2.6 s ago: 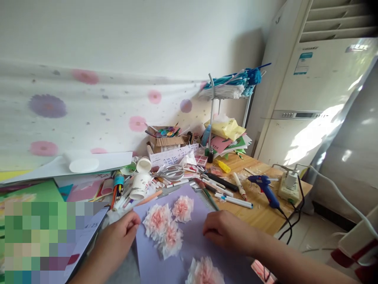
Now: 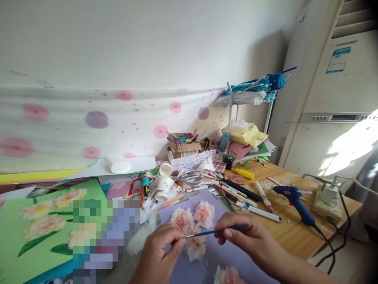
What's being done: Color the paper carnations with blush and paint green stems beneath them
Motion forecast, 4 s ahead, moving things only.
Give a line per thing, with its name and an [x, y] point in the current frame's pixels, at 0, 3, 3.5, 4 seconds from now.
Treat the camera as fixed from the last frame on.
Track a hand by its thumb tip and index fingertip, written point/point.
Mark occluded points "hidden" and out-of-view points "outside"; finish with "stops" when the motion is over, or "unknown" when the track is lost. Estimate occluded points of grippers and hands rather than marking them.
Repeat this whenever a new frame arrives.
small green paint bottle: [229, 163] hidden hidden [225, 148]

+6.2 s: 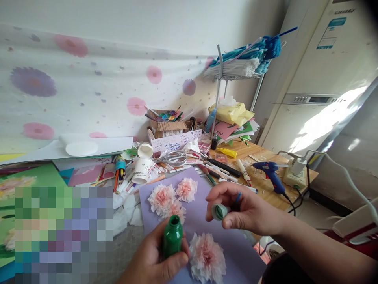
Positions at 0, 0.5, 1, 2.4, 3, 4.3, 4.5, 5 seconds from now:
thin blue paintbrush: [237, 200] [238, 172] [236, 166] [250, 231] [235, 216] [222, 206] [226, 198] [215, 188]
small green paint bottle: [173, 237] [160, 238] [164, 239] [176, 240] [176, 246] [175, 246] [174, 245] [141, 234]
small green-stained bottle cap: [219, 211] [233, 178] [227, 192] [227, 192] [227, 192] hidden hidden hidden
left hand: [188, 252]/[185, 245] [180, 244]/[173, 247] [186, 244]/[175, 244] [191, 249]/[184, 242] [195, 262]/[184, 246] [195, 265]/[182, 249] [194, 258]/[181, 247] [158, 239]/[154, 241]
right hand: [224, 232]/[214, 207] [230, 187]/[228, 181] [232, 174]/[231, 171] [237, 242]/[235, 242] [235, 219]/[233, 222] [230, 193]/[232, 201] [234, 182]/[235, 192] [221, 180]/[223, 185]

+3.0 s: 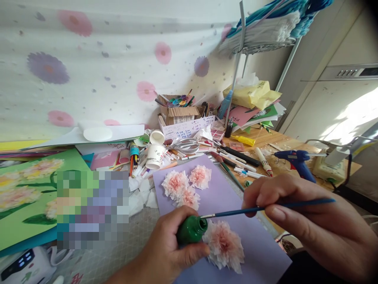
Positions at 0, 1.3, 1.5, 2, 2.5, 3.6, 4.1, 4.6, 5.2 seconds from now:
thin blue paintbrush: [266, 208] [248, 196] [252, 187] [234, 175] [219, 190] [217, 190] [218, 188] [220, 187] [221, 193]
small green paint bottle: [191, 230] [191, 231] [189, 230] [156, 216] [165, 223] stops
left hand: [212, 249]/[199, 231] [213, 253]/[198, 234] [212, 246]/[196, 231] [173, 222]/[169, 224] [176, 233]/[176, 230] stops
right hand: [267, 213]/[264, 215] [259, 181]/[259, 191] [264, 170]/[264, 181] [242, 167]/[244, 173] [219, 183]/[225, 188] [215, 184]/[222, 188] [217, 183]/[223, 186] [218, 182]/[224, 185] [217, 187]/[225, 191]

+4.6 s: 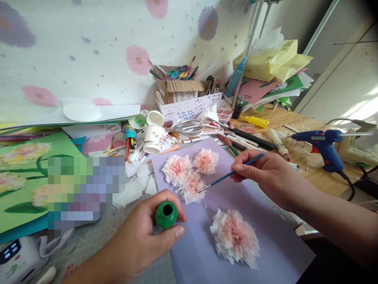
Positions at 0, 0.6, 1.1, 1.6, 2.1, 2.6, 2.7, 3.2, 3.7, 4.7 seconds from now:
thin blue paintbrush: [232, 174] [233, 180] stops
right hand: [230, 168]/[236, 171] [230, 173]/[238, 178] [230, 176]/[238, 179] [229, 175]/[237, 178] [230, 175]/[238, 178] [230, 176]/[238, 179] [231, 176]/[239, 179] [229, 174]/[237, 179] [230, 176]/[238, 178] [227, 173]/[236, 178]

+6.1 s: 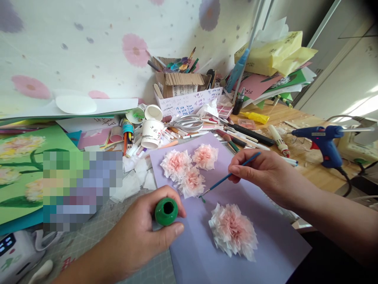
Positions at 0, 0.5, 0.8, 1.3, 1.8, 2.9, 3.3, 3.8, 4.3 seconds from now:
thin blue paintbrush: [230, 174] [230, 174] [231, 173] [237, 168] [237, 168] [238, 168] [239, 167] [239, 170] [238, 172]
right hand: [224, 168]/[233, 173] [224, 167]/[234, 173] [226, 168]/[235, 172] [233, 161]/[240, 166] [232, 162]/[240, 167] [233, 162]/[243, 167] [234, 161]/[243, 167] [232, 165]/[243, 169] [231, 169]/[241, 172]

